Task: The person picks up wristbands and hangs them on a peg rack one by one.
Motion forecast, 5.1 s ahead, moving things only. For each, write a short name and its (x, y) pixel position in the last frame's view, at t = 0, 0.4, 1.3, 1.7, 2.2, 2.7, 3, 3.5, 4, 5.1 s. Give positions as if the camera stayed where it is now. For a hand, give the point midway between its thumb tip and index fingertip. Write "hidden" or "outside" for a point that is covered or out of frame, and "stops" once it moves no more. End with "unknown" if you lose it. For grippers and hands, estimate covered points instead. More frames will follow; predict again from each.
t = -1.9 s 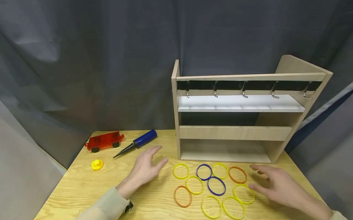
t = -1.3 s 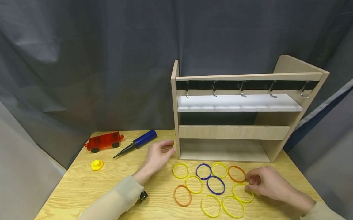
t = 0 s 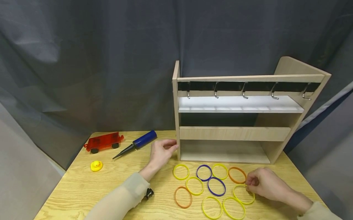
yellow wristband: (244, 194) (244, 194) (240, 170) (227, 150) (211, 121) (200, 105) (195, 101) (192, 106) (190, 106) (189, 106)
right hand: (250, 186) (249, 185) (247, 162) (238, 144) (225, 120) (214, 109) (209, 106) (204, 113) (201, 114) (233, 151)

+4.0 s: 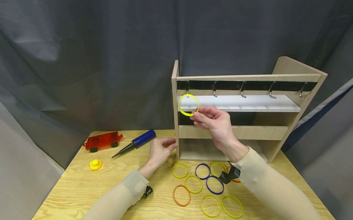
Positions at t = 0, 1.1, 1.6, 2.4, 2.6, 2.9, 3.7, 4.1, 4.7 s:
orange wristband: (235, 175) (235, 175) (235, 175) (235, 174) (235, 174) (235, 174) (235, 174) (234, 172) (226, 162)
right hand: (200, 113) (231, 150) (243, 160) (243, 169) (244, 169) (244, 168) (243, 168) (243, 164) (237, 156)

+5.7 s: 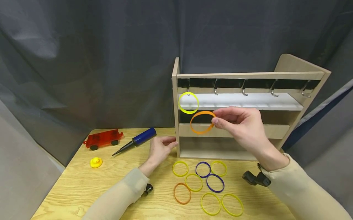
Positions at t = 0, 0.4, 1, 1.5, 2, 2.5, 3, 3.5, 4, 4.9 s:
orange wristband: (203, 123) (193, 102) (190, 100) (187, 102) stops
right hand: (217, 119) (208, 100) (204, 99) (200, 106) (206, 109) (217, 131) (222, 169) (231, 183) (235, 191) (235, 193)

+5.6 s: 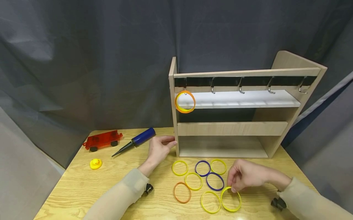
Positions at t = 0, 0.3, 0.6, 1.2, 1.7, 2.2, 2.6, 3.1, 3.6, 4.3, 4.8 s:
yellow wristband: (231, 199) (229, 194) (222, 186) (215, 163) (217, 131) (217, 111) (217, 98) (215, 100) stops
right hand: (234, 187) (233, 183) (229, 177) (227, 155) (231, 128) (231, 109) (231, 102) (228, 105) (225, 106) (224, 124) (227, 152)

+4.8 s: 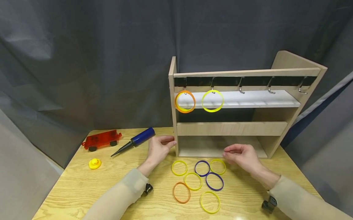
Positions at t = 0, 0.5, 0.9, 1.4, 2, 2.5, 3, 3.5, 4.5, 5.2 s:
yellow wristband: (218, 166) (218, 166) (218, 166) (218, 167) (219, 166) (219, 164) (219, 159) (220, 147) (219, 100) (214, 99)
right hand: (227, 152) (227, 159) (226, 161) (227, 162) (227, 161) (229, 157) (228, 152) (232, 140) (234, 99) (226, 101)

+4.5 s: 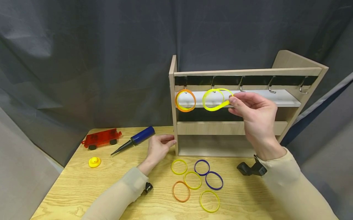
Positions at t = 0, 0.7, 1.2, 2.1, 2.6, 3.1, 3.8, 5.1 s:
yellow wristband: (220, 99) (214, 98) stops
blue wristband: (214, 180) (214, 180) (214, 180) (214, 180) (214, 180) (214, 180) (215, 181) (220, 176)
right hand: (234, 98) (227, 100) (226, 103) (221, 133) (219, 164) (220, 171) (221, 175) (227, 168)

